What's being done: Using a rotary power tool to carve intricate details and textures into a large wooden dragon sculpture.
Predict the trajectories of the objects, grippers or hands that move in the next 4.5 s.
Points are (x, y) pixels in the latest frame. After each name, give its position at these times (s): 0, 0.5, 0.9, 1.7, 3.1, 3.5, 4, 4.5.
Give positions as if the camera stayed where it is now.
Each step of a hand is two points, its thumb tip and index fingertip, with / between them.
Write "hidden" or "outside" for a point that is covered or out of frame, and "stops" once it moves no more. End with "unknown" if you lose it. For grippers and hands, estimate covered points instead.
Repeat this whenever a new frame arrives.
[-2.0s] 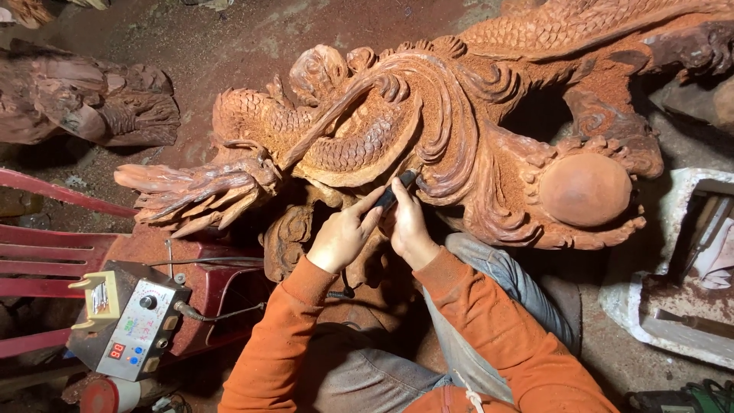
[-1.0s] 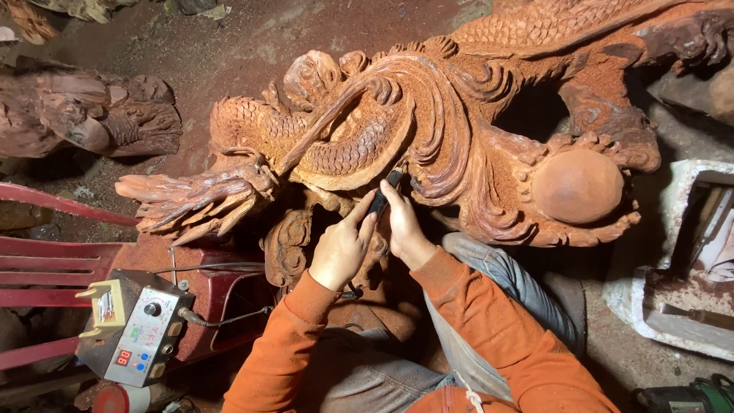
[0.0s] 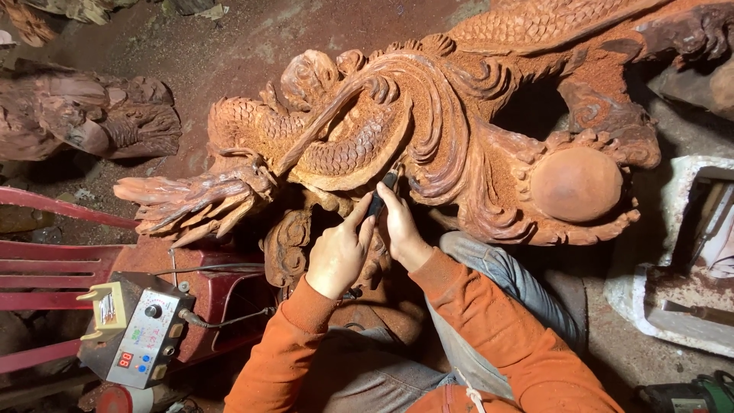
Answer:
black rotary carving handpiece: (376, 202) (375, 204) (374, 205) (376, 200) (375, 207) (373, 211) (389, 255) (429, 222)
left hand: (370, 220)/(369, 197) (368, 219)/(369, 199) (368, 220)/(367, 200) (368, 216)/(368, 196) (367, 216)/(366, 203) (365, 228)/(366, 206) (397, 289)/(374, 237) (432, 234)/(409, 201)
right hand: (380, 180)/(377, 193) (380, 183)/(377, 195) (380, 181)/(376, 194) (382, 178)/(379, 194) (380, 185)/(378, 205) (374, 191)/(371, 207) (385, 228)/(384, 245) (421, 182)/(416, 206)

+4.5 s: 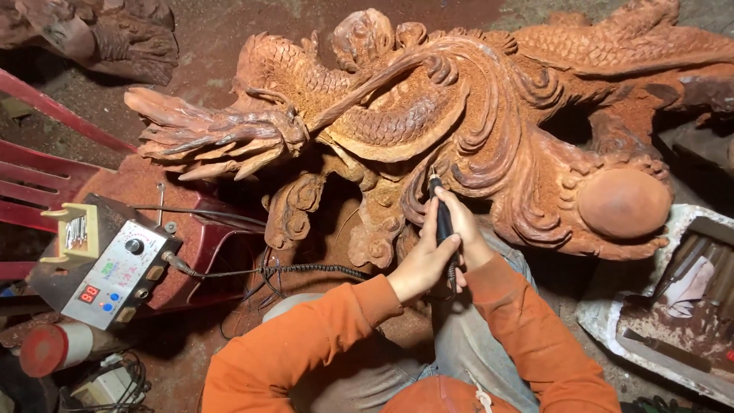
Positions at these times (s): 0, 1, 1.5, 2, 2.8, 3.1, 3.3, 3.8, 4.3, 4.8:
black rotary carving handpiece: (444, 224) (446, 208) (447, 206) stops
left hand: (454, 236)/(433, 198) (458, 225)/(429, 196) (460, 222)/(430, 194) (462, 222)/(430, 198) (462, 216)/(436, 184) (460, 219)/(433, 191) (462, 220)/(435, 190) (459, 223)/(432, 194) (457, 228)/(429, 198) (459, 221)/(433, 193)
right hand: (441, 183)/(428, 205) (431, 168)/(432, 192) (433, 170)/(435, 194) (435, 167)/(438, 191) (448, 164)/(439, 188) (445, 167)/(437, 190) (443, 166)/(439, 187) (437, 167)/(437, 189) (434, 172)/(430, 193) (443, 168)/(437, 188)

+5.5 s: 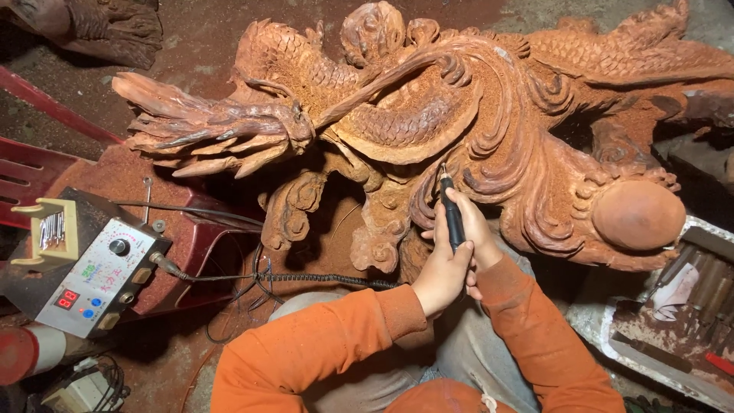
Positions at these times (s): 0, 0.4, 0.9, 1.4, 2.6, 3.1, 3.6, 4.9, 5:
black rotary carving handpiece: (454, 221) (455, 219) (453, 220) (454, 221) (469, 250) (456, 278) (429, 284) (418, 323) (414, 326)
left hand: (467, 243)/(437, 209) (465, 241)/(438, 208) (465, 244)/(436, 209) (464, 244)/(437, 210) (486, 285)/(451, 230) (467, 322)/(443, 262) (436, 312)/(420, 277) (419, 354)/(413, 332) (416, 359)/(410, 340)
right hand: (448, 183)/(445, 203) (450, 183)/(445, 203) (450, 184)/(444, 203) (450, 185)/(444, 207) (459, 210)/(449, 235) (458, 237)/(442, 257) (428, 253)/(416, 270) (423, 283)/(407, 307) (420, 288)/(405, 312)

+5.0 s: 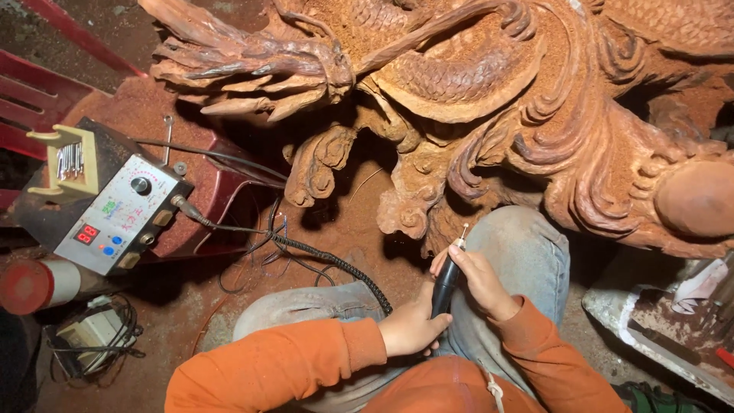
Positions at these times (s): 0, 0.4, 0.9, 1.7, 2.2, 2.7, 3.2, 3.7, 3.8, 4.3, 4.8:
black rotary carving handpiece: (444, 286) (424, 295) (384, 230) (387, 208) (389, 209) (389, 211) (390, 207) (391, 205) (391, 206) (390, 211) (390, 202)
left hand: (445, 318)/(437, 299) (427, 312)/(423, 287) (384, 239)/(383, 203) (384, 223)/(393, 190) (390, 222)/(389, 190) (389, 224)/(390, 192) (391, 224)/(391, 201) (390, 222)/(391, 193) (391, 223)/(392, 194) (392, 227)/(391, 194) (387, 217)/(395, 186)
right hand: (455, 247)/(435, 270) (431, 258)/(418, 286) (397, 204)/(387, 224) (398, 183)/(387, 199) (395, 181)/(393, 213) (399, 186)/(396, 205) (399, 180)/(398, 196) (397, 177)/(397, 191) (399, 178)/(399, 191) (398, 183)/(399, 200) (407, 175)/(399, 188)

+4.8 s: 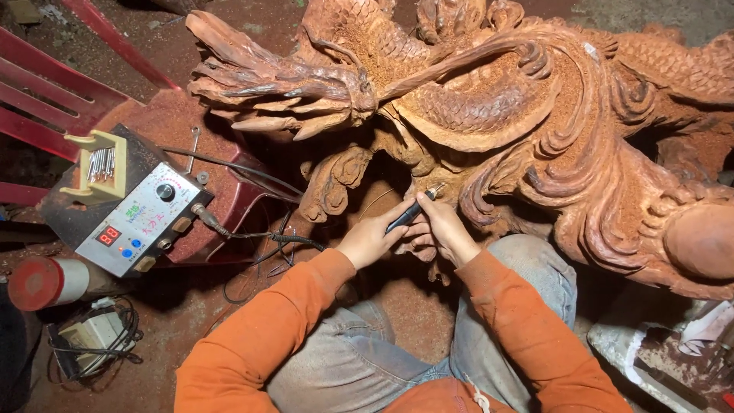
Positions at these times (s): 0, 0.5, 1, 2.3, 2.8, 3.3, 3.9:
right hand: (421, 194)/(412, 206) (415, 194)/(409, 211) (423, 189)/(412, 203) (418, 185)/(409, 195) stops

